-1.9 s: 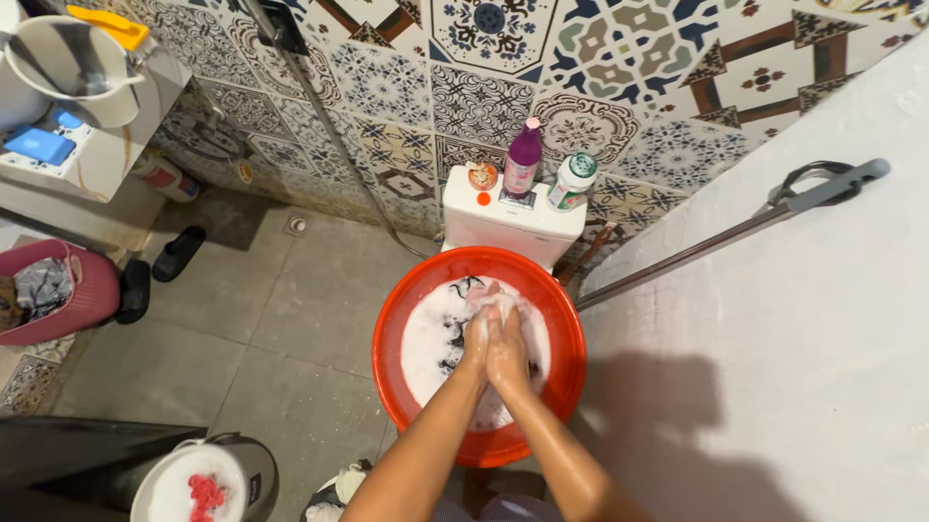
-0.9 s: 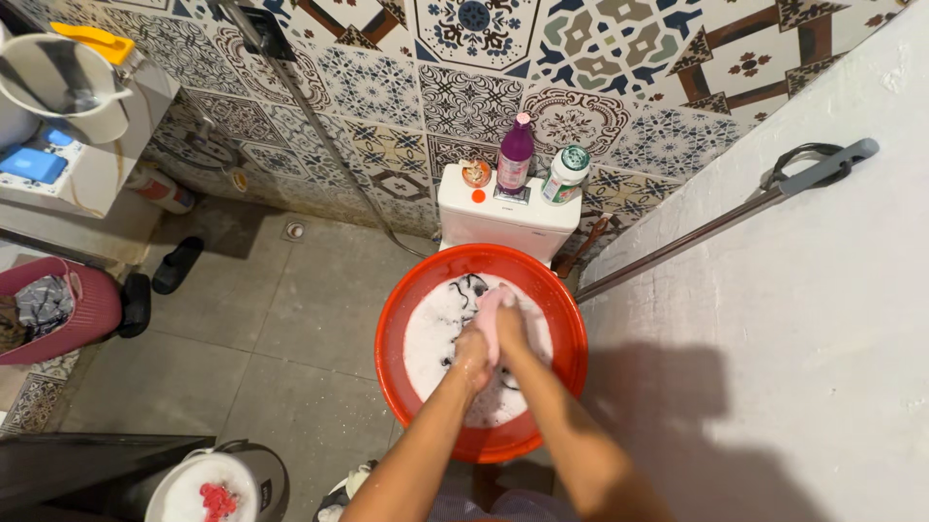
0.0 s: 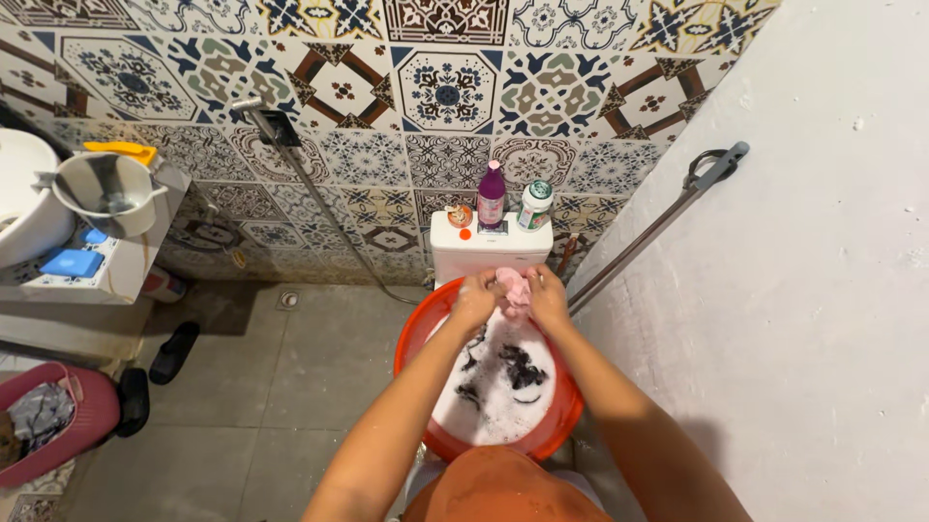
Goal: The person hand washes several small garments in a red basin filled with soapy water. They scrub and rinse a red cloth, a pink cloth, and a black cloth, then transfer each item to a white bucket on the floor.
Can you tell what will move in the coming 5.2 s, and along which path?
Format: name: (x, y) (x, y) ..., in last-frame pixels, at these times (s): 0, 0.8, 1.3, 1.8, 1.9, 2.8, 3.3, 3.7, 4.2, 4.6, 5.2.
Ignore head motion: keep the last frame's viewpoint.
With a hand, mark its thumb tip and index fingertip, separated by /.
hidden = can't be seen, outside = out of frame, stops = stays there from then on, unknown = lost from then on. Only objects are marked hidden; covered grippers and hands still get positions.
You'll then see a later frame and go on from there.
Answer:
pink underwear: (512, 289) (550, 266) (561, 281) (573, 289) (565, 291) (571, 198) (583, 171) (554, 187) (518, 247) (524, 264) (534, 299)
cream soap bar: hidden (625, 238) (593, 242) (614, 272) (609, 273) (661, 199) (674, 170) (616, 210) (563, 246) (531, 269) hidden
left hand: (508, 284)/(514, 279) (469, 211)/(481, 210) (532, 264)/(534, 264) (568, 265)/(570, 262) (562, 262)/(567, 262) (538, 174)/(550, 162) (568, 157)/(593, 86) (555, 186)/(586, 183) (453, 181)/(512, 191) (525, 260)/(541, 258) (526, 259)/(549, 272)
right hand: (531, 272)/(526, 276) (596, 245)/(596, 239) (578, 229)/(571, 210) (598, 261)/(599, 237) (596, 261)/(596, 237) (650, 177)/(666, 145) (656, 150)/(673, 118) (624, 189)/(616, 177) (574, 244)/(571, 241) (533, 262)/(541, 236) (551, 284)/(533, 281)

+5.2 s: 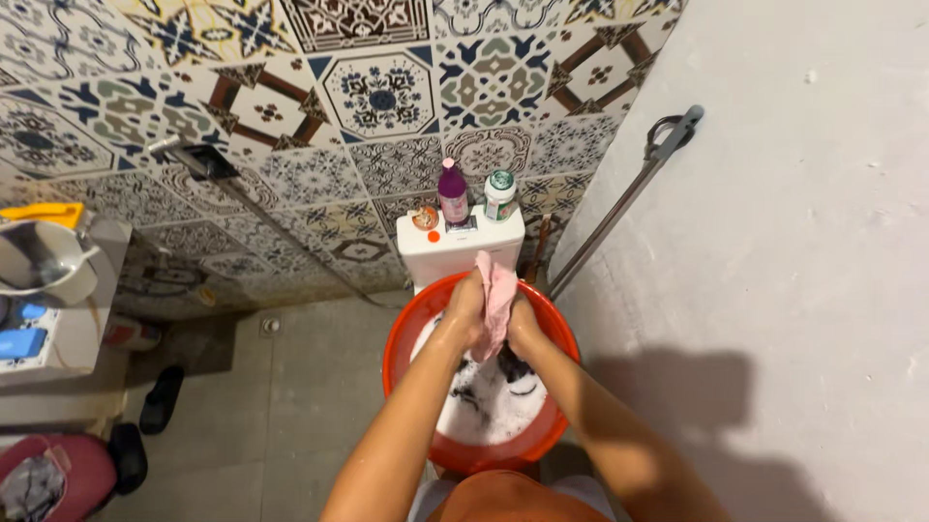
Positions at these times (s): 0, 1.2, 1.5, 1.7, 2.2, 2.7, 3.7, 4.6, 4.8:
pink underwear: (495, 302) (440, 318) (452, 306) (464, 326) (442, 300) (469, 336) (476, 287) (466, 308) (466, 292)
left hand: (478, 265)/(504, 273) (431, 307)/(444, 308) (455, 299)/(465, 305) (467, 300)/(473, 310) (413, 278)/(433, 282) (450, 282)/(471, 291) (432, 273)/(442, 274) (466, 273)/(465, 279) (464, 281)/(462, 284)
right hand: (511, 283)/(494, 282) (421, 322)/(430, 312) (448, 297)/(446, 293) (476, 295)/(474, 287) (494, 299)/(494, 307) (458, 270)/(459, 286) (518, 292)/(517, 293) (466, 243)/(471, 264) (468, 255)/(466, 275)

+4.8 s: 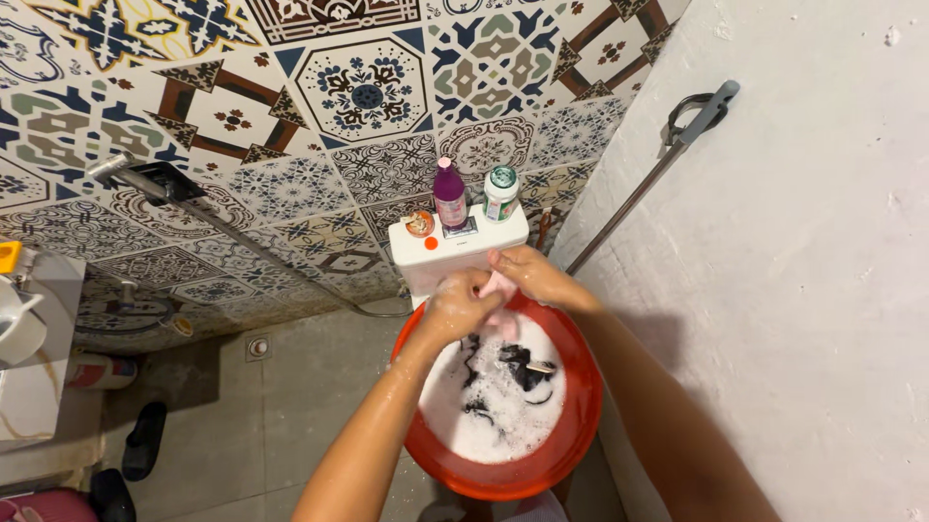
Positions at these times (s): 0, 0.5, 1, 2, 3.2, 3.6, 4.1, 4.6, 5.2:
pink underwear: (501, 299) (500, 288) (509, 312) (487, 297) (608, 334) (543, 283) (496, 298) (540, 308) (573, 305)
left hand: (500, 288)/(496, 290) (463, 251)/(488, 248) (511, 278)/(524, 283) (484, 283)/(503, 282) (580, 326)/(560, 305) (462, 267)/(482, 259) (504, 256)/(520, 267) (532, 283)/(496, 246) (558, 280)/(552, 277)
right hand: (499, 257)/(496, 278) (526, 258)/(514, 261) (503, 259)/(514, 275) (494, 277)/(500, 286) (586, 278)/(557, 282) (627, 250)/(611, 247) (505, 263)/(506, 275) (521, 266)/(516, 278) (568, 249)/(558, 236)

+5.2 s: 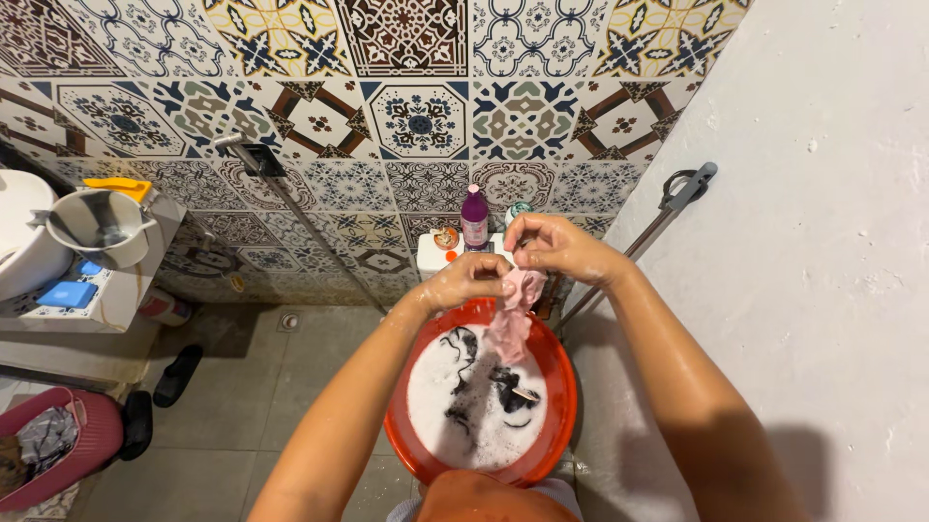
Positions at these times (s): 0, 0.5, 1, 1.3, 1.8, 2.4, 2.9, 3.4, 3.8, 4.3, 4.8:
pink underwear: (515, 309) (492, 305) (505, 275) (466, 272) (494, 299) (484, 289) (463, 308) (476, 313) (453, 318) (480, 309) (481, 319)
left hand: (510, 289)/(509, 288) (402, 306)/(406, 294) (412, 250)/(418, 242) (464, 245)/(489, 252) (485, 263)/(501, 275) (458, 264)/(473, 258) (473, 298)/(485, 302) (448, 299)/(448, 297) (455, 298)/(466, 295) (478, 291)/(491, 289) (476, 290)/(488, 293)
right hand: (515, 260)/(512, 251) (578, 306)/(584, 299) (573, 263)/(570, 245) (471, 256)/(471, 259) (490, 216)/(499, 236) (523, 283)/(502, 279) (477, 286)/(474, 292) (512, 333)/(508, 315) (458, 314)/(462, 333) (485, 268)/(487, 282) (488, 254)/(502, 271)

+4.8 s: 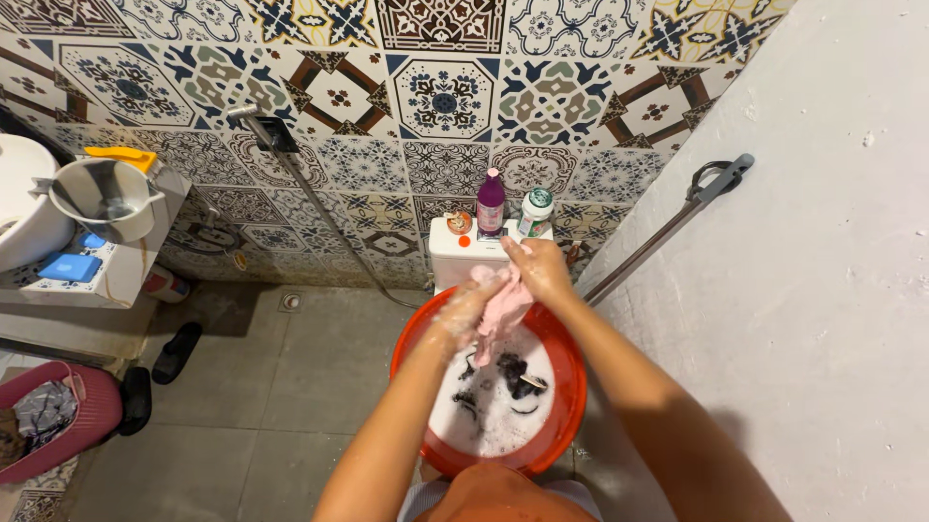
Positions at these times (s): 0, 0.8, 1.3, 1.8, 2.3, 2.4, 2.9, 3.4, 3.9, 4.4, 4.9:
pink underwear: (502, 307) (499, 260) (552, 296) (526, 277) (507, 246) (486, 273) (500, 323) (523, 289) (533, 325) (503, 299) (492, 330)
left hand: (499, 278)/(511, 282) (387, 245)/(407, 241) (507, 286)/(505, 284) (490, 268)/(505, 230) (471, 223)/(487, 226) (486, 249)/(499, 254) (504, 287)/(514, 299) (442, 246)/(448, 237) (520, 302)/(535, 300) (511, 297)/(521, 297) (465, 334)/(460, 322)
right hand: (512, 243)/(525, 260) (559, 230)/(559, 222) (603, 230)/(600, 230) (662, 241)/(654, 246) (555, 250)/(535, 248) (504, 257)/(498, 272) (517, 254)/(515, 276) (587, 314)/(574, 303) (519, 286)/(521, 281) (503, 277)/(504, 280) (525, 325)/(531, 329)

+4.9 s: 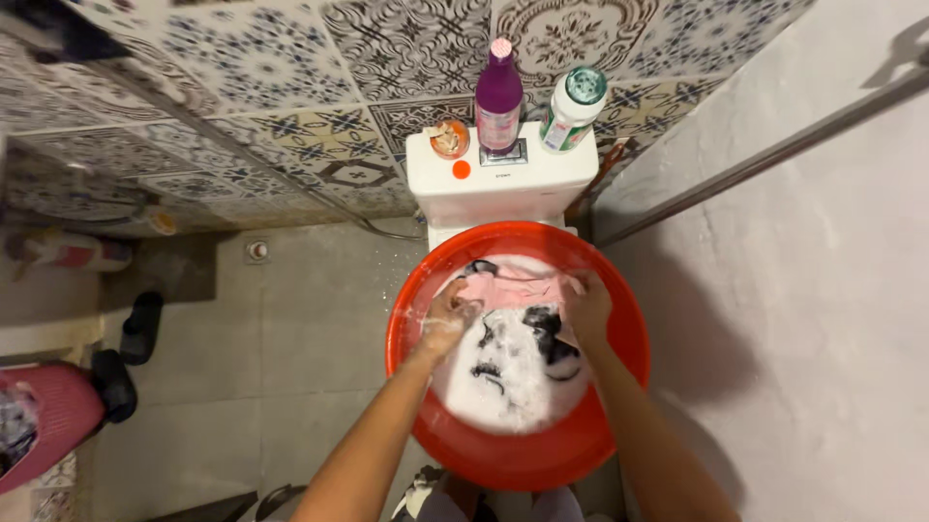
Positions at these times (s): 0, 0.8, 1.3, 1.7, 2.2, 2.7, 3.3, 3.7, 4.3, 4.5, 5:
pink underwear: (514, 291) (487, 293) (472, 309) (489, 295) (481, 312) (467, 298) (532, 302) (580, 293) (516, 370) (482, 356) (480, 342)
left hand: (477, 304)/(469, 285) (482, 331)/(478, 316) (470, 293)/(481, 286) (472, 295)/(476, 291) (473, 306)/(484, 306) (446, 290)/(463, 292) (529, 312)/(517, 294) (635, 376)/(609, 360) (517, 432)/(519, 415) (499, 458)/(496, 441) outside
right hand: (560, 279)/(568, 279) (508, 303)/(507, 281) (447, 332)/(448, 330) (506, 270)/(515, 268) (477, 276)/(478, 272) (478, 292)/(476, 274) (565, 306)/(535, 295) (592, 267)/(551, 273) (503, 305)/(488, 324) (474, 306)/(461, 309) (456, 318)/(466, 315)

